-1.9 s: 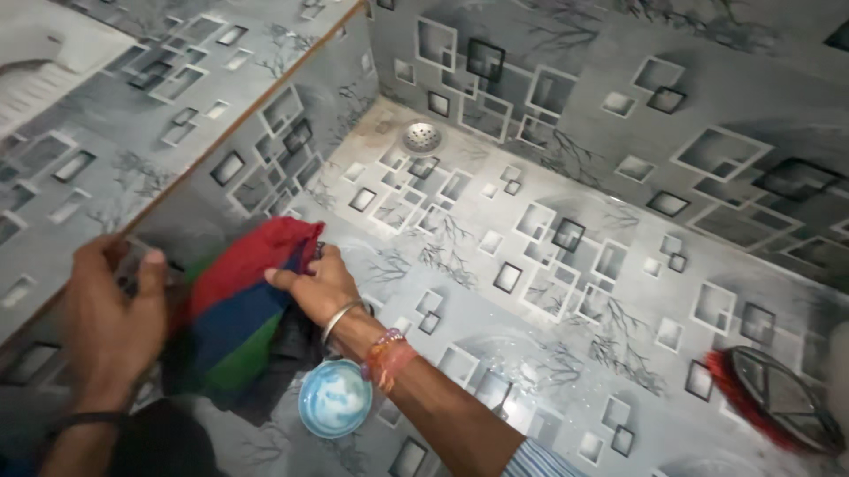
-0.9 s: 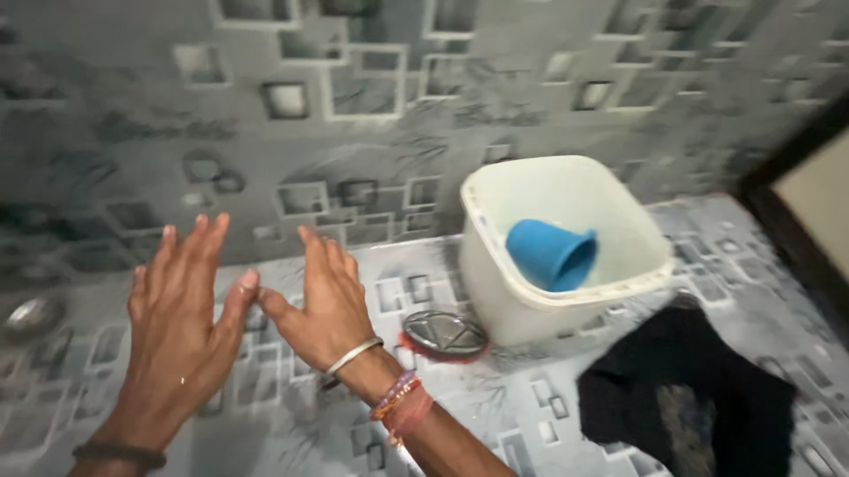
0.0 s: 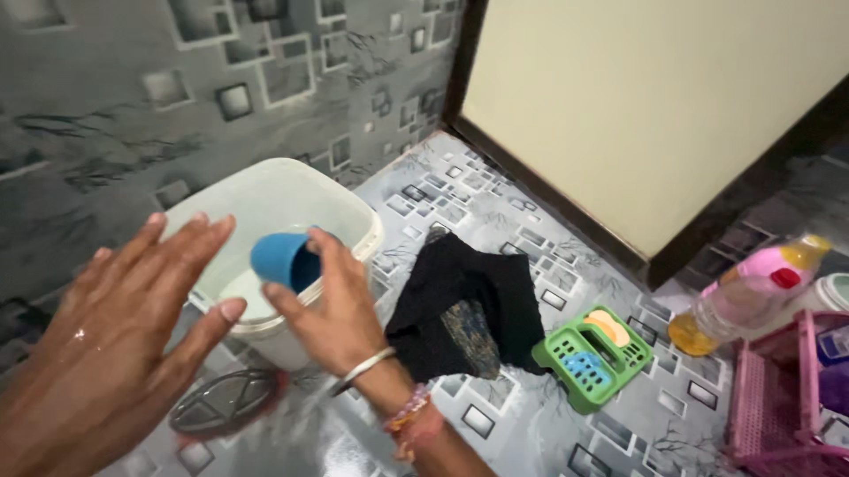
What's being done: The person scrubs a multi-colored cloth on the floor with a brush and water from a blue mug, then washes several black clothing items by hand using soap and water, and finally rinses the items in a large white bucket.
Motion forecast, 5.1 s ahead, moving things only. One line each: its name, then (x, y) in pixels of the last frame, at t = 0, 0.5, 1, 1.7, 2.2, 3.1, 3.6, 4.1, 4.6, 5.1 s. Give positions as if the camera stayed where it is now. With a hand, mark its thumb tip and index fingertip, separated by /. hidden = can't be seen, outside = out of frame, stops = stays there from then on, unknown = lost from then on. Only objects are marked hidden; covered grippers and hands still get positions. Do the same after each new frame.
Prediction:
black knitted cloth with patterned stripe: (464, 315) (487, 317) (462, 328) (456, 339) (456, 339) (424, 371) (345, 441) (342, 430) (352, 430) (378, 400)
oval scrub brush with red bristles: (228, 401) (228, 401) (228, 401) (238, 404) (293, 398) (328, 407) (235, 467) (273, 457) (290, 446) (290, 446)
left hand: (237, 310)/(226, 224) (431, 336)/(423, 276) (352, 405)/(346, 357) (234, 440)/(208, 395) (247, 426)/(211, 396) (265, 443)/(254, 426) outside (268, 427)/(259, 400) (235, 415)/(204, 408) (423, 387)/(418, 344)
right hand: (270, 292)/(317, 233) (412, 330)/(438, 300) (359, 437)/(378, 378) (264, 445)/(259, 381) (314, 432)/(309, 372) (333, 461)/(363, 401) outside/(282, 463) (319, 424)/(345, 368) (338, 429)/(351, 386) (417, 390)/(443, 354)

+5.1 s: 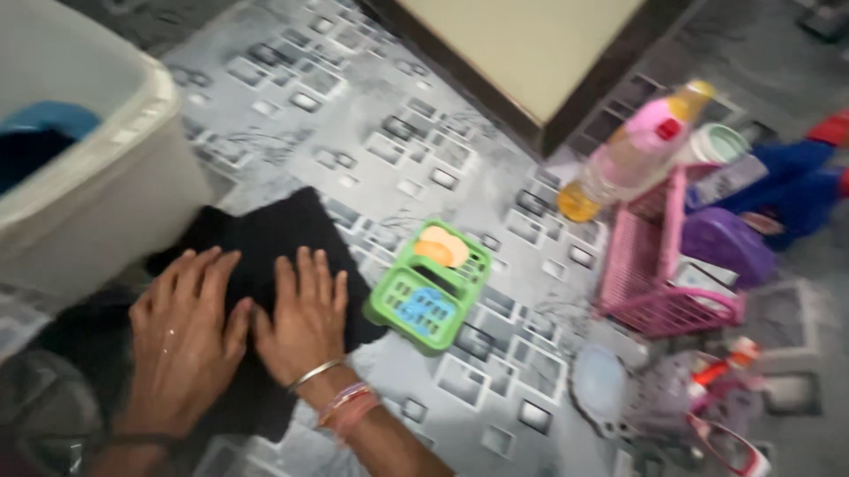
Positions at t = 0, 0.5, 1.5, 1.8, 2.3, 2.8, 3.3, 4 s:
black knitted cloth with patterned stripe: (199, 331) (199, 331) (160, 383) (147, 392) outside outside outside outside
oval scrub brush with red bristles: (46, 411) (29, 426) outside outside outside outside outside outside
left hand: (247, 304)/(231, 252) (266, 294)/(252, 242) outside outside outside outside outside outside
right hand: (250, 305)/(284, 258) (331, 239)/(365, 207) (13, 446)/(8, 333) outside outside outside outside outside

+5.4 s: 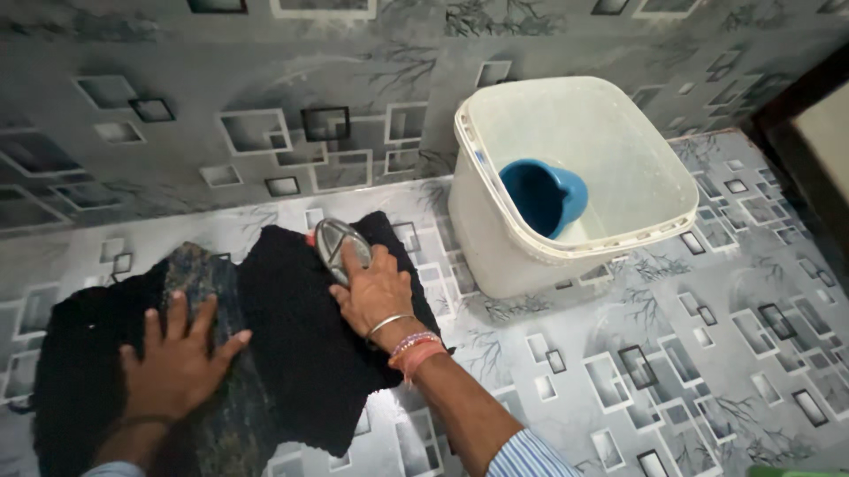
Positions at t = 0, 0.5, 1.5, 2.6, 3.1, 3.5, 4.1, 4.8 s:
oval scrub brush with red bristles: (341, 252) (363, 259) (447, 285) stops
blue plastic mug: (541, 197) (541, 197) (518, 215) (507, 210) (564, 113) (420, 244) (348, 283) (433, 283)
left hand: (242, 334)/(205, 299) (328, 349)/(310, 304) (507, 193)/(502, 132) (496, 194)/(496, 144) (392, 147)/(386, 106) (220, 234)/(228, 226) (172, 280)/(173, 306) (355, 276)/(362, 281)
right hand: (332, 295)/(346, 245) (360, 303)/(370, 270) (543, 205)/(516, 161) (525, 230)/(516, 212) (576, 153)/(603, 138) (414, 303)/(455, 237) (339, 348)/(373, 288) (429, 360)/(450, 309)

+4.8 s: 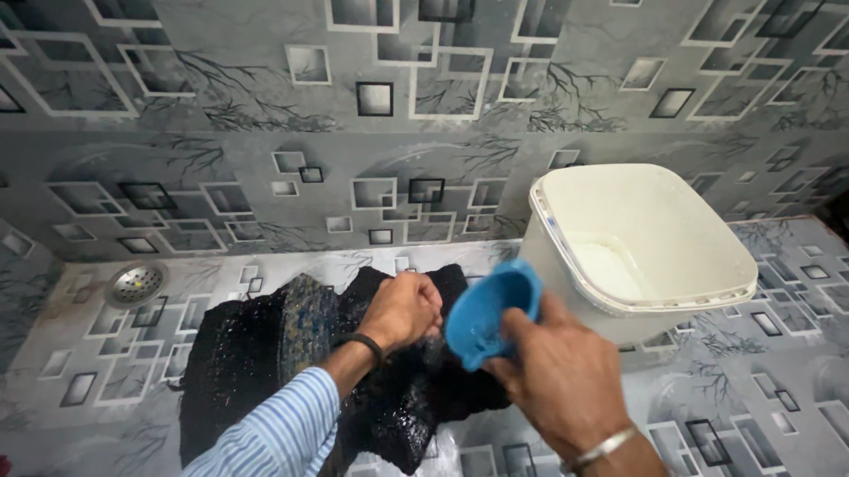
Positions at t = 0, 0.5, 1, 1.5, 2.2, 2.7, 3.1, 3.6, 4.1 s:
blue plastic mug: (494, 315) (437, 290) (478, 357) (563, 409) (576, 415) stops
round white dish with blue soap: hidden hidden hidden hidden hidden outside outside (171, 439) (258, 368)
left hand: (429, 307)/(434, 311) (371, 288)/(375, 294) (426, 336)/(426, 324) (526, 370)/(522, 317) (407, 341)/(394, 279) outside/(61, 451) outside (121, 414)/(170, 410) (200, 338)/(272, 338)
right hand: (487, 371)/(507, 334) (444, 331)/(466, 314) (485, 404)/(502, 387) (575, 468)/(595, 452) (435, 413)/(455, 350) outside/(159, 452) outside outside/(172, 393) (350, 358)/(363, 331)

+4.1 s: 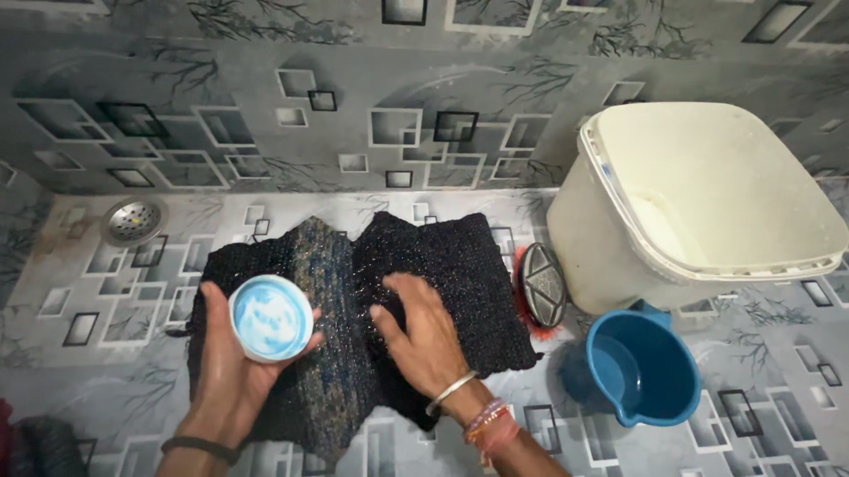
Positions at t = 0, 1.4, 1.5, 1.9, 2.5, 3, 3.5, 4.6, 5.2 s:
round white dish with blue soap: (271, 318) (294, 319) (298, 317) (318, 315) (299, 309) (282, 285) (292, 295) (283, 309) (260, 307)
left hand: (202, 284)/(283, 284) (234, 288)/(304, 286) (234, 288)/(309, 286) (253, 287)/(326, 292) (242, 270)/(308, 269) (235, 259)/(290, 249) (225, 275)/(294, 257) (214, 273)/(301, 269) (199, 271)/(275, 263)
right hand: (374, 308)/(387, 278) (356, 401)/(362, 361) (358, 365)/(363, 319) (316, 350)/(300, 316) (349, 343)/(321, 286) (349, 354)/(340, 297) (269, 331)/(309, 264) (280, 353)/(278, 284) (323, 395)/(317, 364)

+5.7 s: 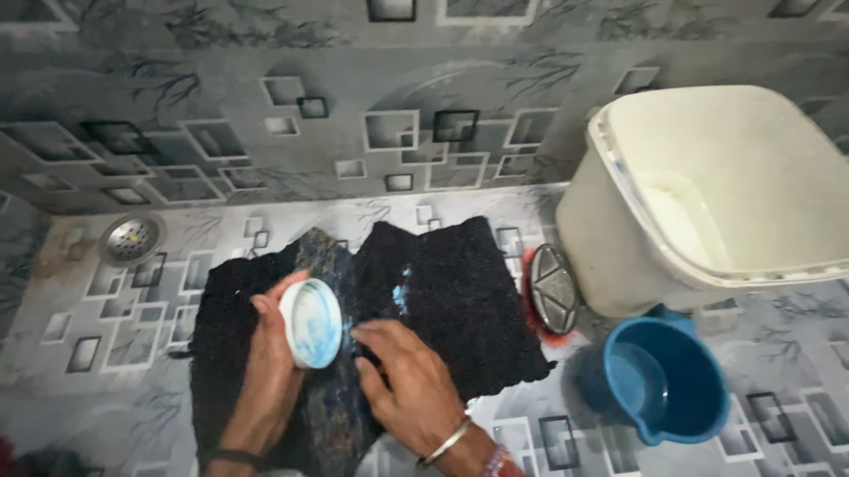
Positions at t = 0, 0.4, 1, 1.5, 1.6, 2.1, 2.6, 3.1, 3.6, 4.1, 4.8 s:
round white dish with blue soap: (312, 323) (416, 322) (498, 329) (443, 328) (420, 325) (362, 316) (358, 313) (363, 309) (398, 320) (460, 316) (416, 316)
left hand: (256, 295)/(307, 276) (371, 284)/(412, 272) (475, 287)/(496, 280) (395, 290)/(436, 277) (368, 293)/(417, 278) (302, 286)/(359, 276) (304, 274)/(356, 267) (324, 269)/(368, 267) (364, 277)/(397, 274) (425, 277)/(453, 267) (364, 287)/(417, 274)
right hand: (363, 365)/(357, 335) (458, 367)/(461, 356) (567, 372)/(572, 374) (532, 297)/(525, 319) (436, 331)/(411, 306) (398, 419)/(372, 344) (369, 412)/(374, 319) (365, 355)/(378, 282) (454, 343)/(458, 322) (586, 365)/(592, 366) (444, 421)/(423, 355)

